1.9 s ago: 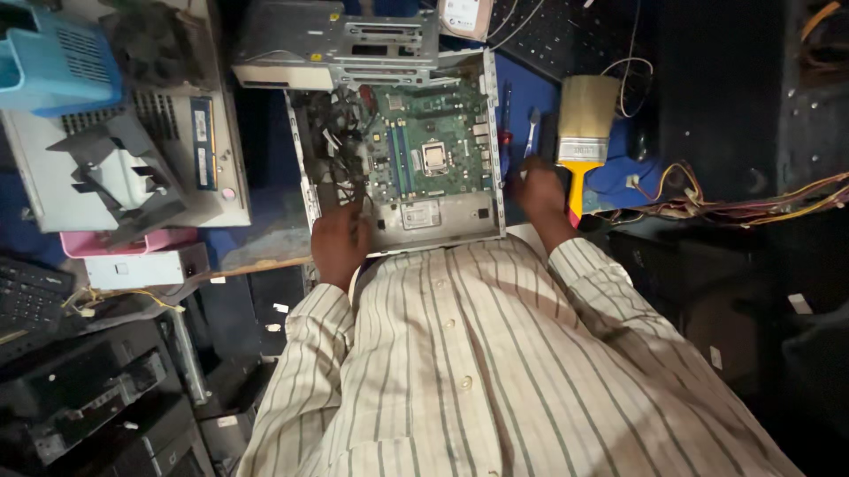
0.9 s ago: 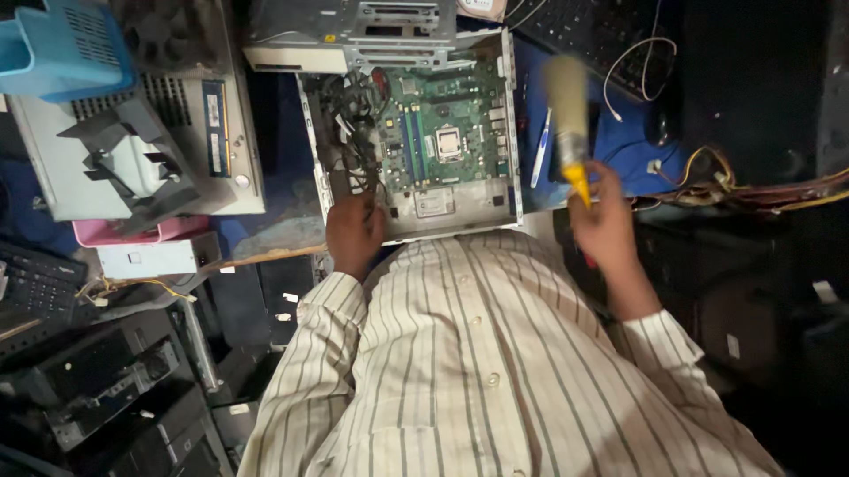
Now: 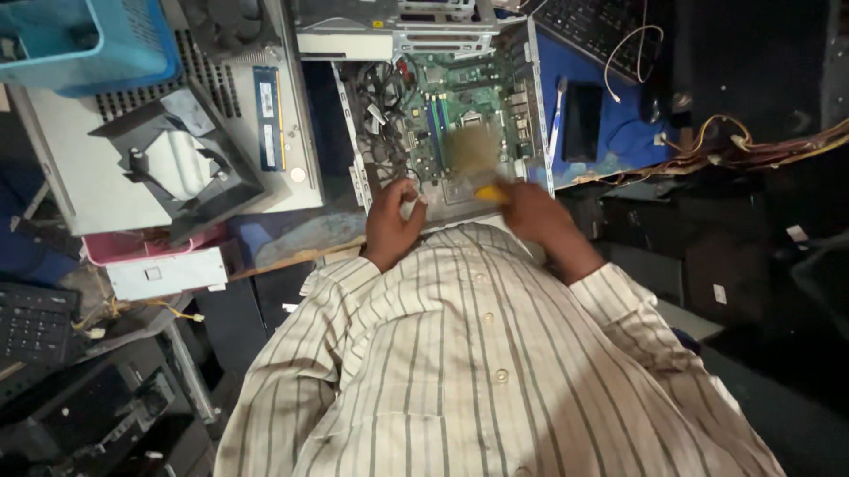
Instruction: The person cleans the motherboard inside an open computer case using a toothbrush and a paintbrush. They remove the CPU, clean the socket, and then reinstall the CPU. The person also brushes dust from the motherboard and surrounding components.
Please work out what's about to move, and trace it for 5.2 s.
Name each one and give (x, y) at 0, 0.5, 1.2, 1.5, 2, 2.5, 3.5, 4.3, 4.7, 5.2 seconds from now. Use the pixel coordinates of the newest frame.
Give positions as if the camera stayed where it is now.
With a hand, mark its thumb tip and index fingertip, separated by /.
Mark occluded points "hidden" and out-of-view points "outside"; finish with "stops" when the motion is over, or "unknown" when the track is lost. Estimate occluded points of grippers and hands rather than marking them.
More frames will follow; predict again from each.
wide paintbrush with yellow and red handle: (484, 180) (480, 171) (497, 111) (487, 112) (477, 144) (481, 191) (442, 211) (444, 234) (445, 192) (423, 202)
left hand: (423, 204)/(413, 189) (419, 201)/(411, 185) (417, 200)/(410, 187) (416, 198)/(409, 186) (418, 203)/(411, 189) (418, 204)/(413, 191) (319, 236)/(322, 227) (300, 276)/(301, 272) (295, 335)/(299, 332) (348, 394)/(342, 388)
right hand: (503, 209)/(496, 179) (519, 195)/(522, 195) (513, 135)/(506, 109) (503, 136)/(500, 109) (496, 170)/(487, 149) (510, 210)/(493, 190) (476, 213)/(460, 210) (485, 243)/(466, 230) (486, 205)/(457, 192) (463, 205)/(436, 194)

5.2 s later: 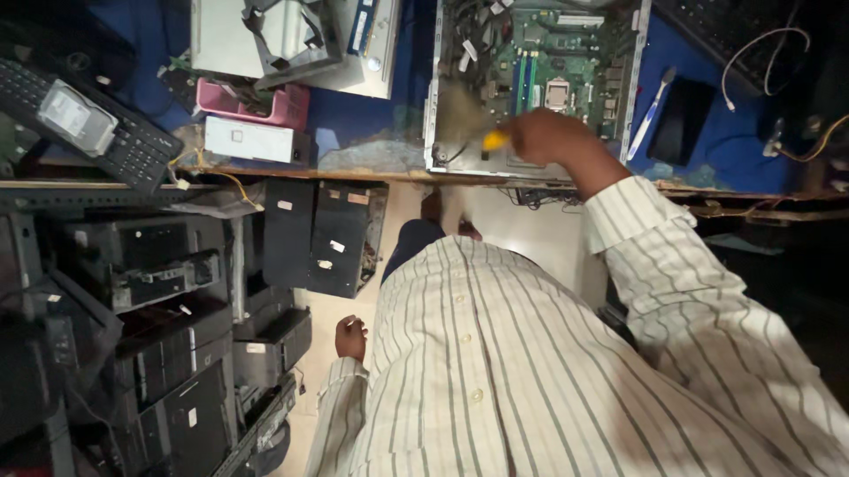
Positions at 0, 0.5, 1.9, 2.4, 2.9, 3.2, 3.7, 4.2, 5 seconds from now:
wide paintbrush with yellow and red handle: (484, 133) (496, 95) (470, 97) (524, 149) (591, 178) (584, 155) (589, 154) (512, 166) (523, 146)
left hand: (359, 312)/(356, 308) (355, 288)/(354, 284) (357, 289)/(355, 285) (361, 281)/(362, 278) (380, 245)/(382, 243) (374, 244)/(378, 242) (359, 230)/(359, 233) (361, 190)/(369, 198) (373, 174)/(377, 184)
right hand: (522, 143)/(498, 128) (525, 124)/(512, 106) (492, 125)/(481, 110) (547, 182)/(540, 152) (605, 190)/(605, 178) (578, 163)/(579, 155) (600, 167)/(602, 155) (552, 173)/(550, 176) (548, 167)/(534, 160)

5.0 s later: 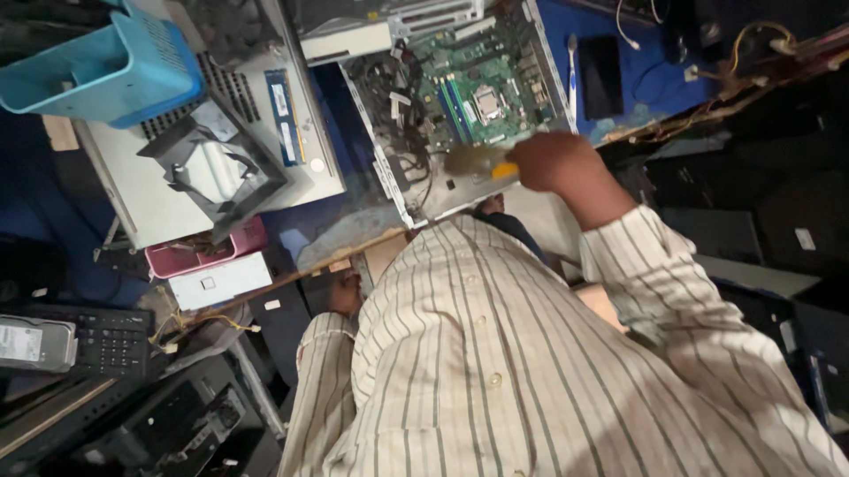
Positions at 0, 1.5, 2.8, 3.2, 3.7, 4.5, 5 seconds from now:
wide paintbrush with yellow and red handle: (491, 166) (559, 138) (536, 114) (531, 100) (508, 67) (663, 24) (660, 18)
left hand: (362, 254)/(370, 259) (482, 184)/(467, 151) (474, 174)/(459, 149) (475, 175)/(459, 152) (472, 170)/(457, 153) stops
right hand: (525, 175)/(506, 172) (587, 177)/(591, 144) (583, 147)/(570, 128) (570, 130)/(557, 110) (556, 106)/(542, 81) (683, 79)/(705, 36) (683, 59)/(707, 38)

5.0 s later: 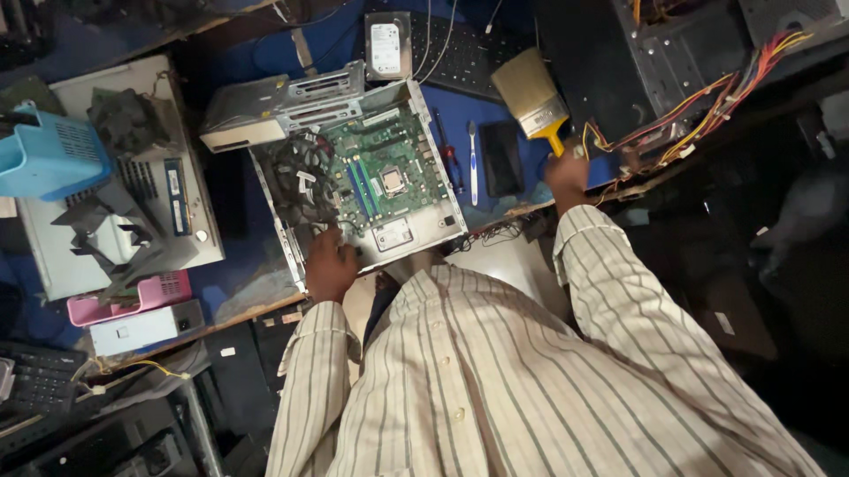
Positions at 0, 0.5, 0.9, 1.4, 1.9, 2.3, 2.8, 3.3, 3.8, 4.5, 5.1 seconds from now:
right hand: (551, 153)/(568, 137) (495, 186)/(518, 156) (485, 170)/(515, 124) (482, 165)/(508, 119) (535, 174)/(560, 149) (464, 205)/(469, 186) (398, 218)/(393, 201) (398, 220)/(396, 204) (399, 217)/(400, 210) stops

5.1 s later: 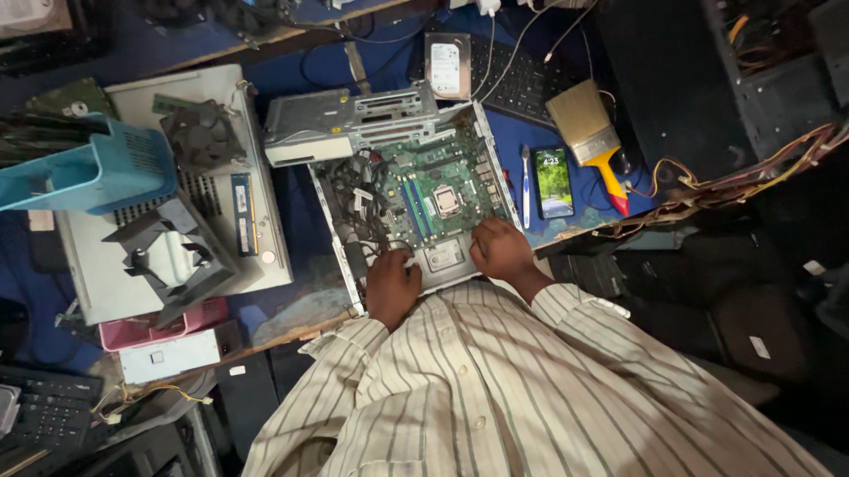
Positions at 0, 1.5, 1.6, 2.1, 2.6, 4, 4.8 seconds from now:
left hand: (416, 266)/(410, 257) (418, 266)/(410, 257) (419, 267)/(412, 258) (434, 259)/(427, 250) (418, 257)/(412, 247) (408, 255)/(386, 226) (410, 269)/(401, 245)
right hand: (475, 244)/(477, 239) (478, 243)/(480, 240) (478, 243)/(480, 239) (356, 328)/(354, 316) (285, 357)/(278, 343) (461, 222)/(459, 192) (463, 240)/(462, 215)

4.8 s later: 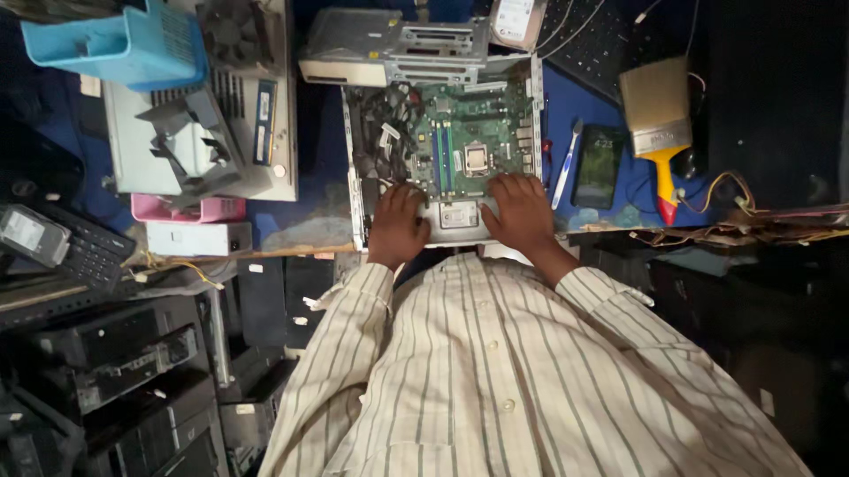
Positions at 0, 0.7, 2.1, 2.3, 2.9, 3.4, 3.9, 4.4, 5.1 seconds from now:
blue RAM stick with white label: (264, 123) (264, 123) hidden hidden (422, 210) (462, 228) (464, 171) (452, 158) (450, 152)
left hand: (425, 221)/(422, 195) (398, 206)/(395, 194) (259, 114)/(251, 113) (251, 109)/(244, 107) (414, 215)/(431, 205) (455, 234)/(473, 213) (403, 212)/(402, 190) (409, 222)/(409, 206) (410, 222)/(411, 206)
right hand: (485, 207)/(492, 182) (477, 210)/(481, 191) (486, 217)/(488, 200) (483, 216)/(486, 201) (479, 209)/(480, 200) (472, 244)/(465, 234) (480, 190)/(486, 178) (470, 171)/(473, 152) (473, 162)/(476, 150)

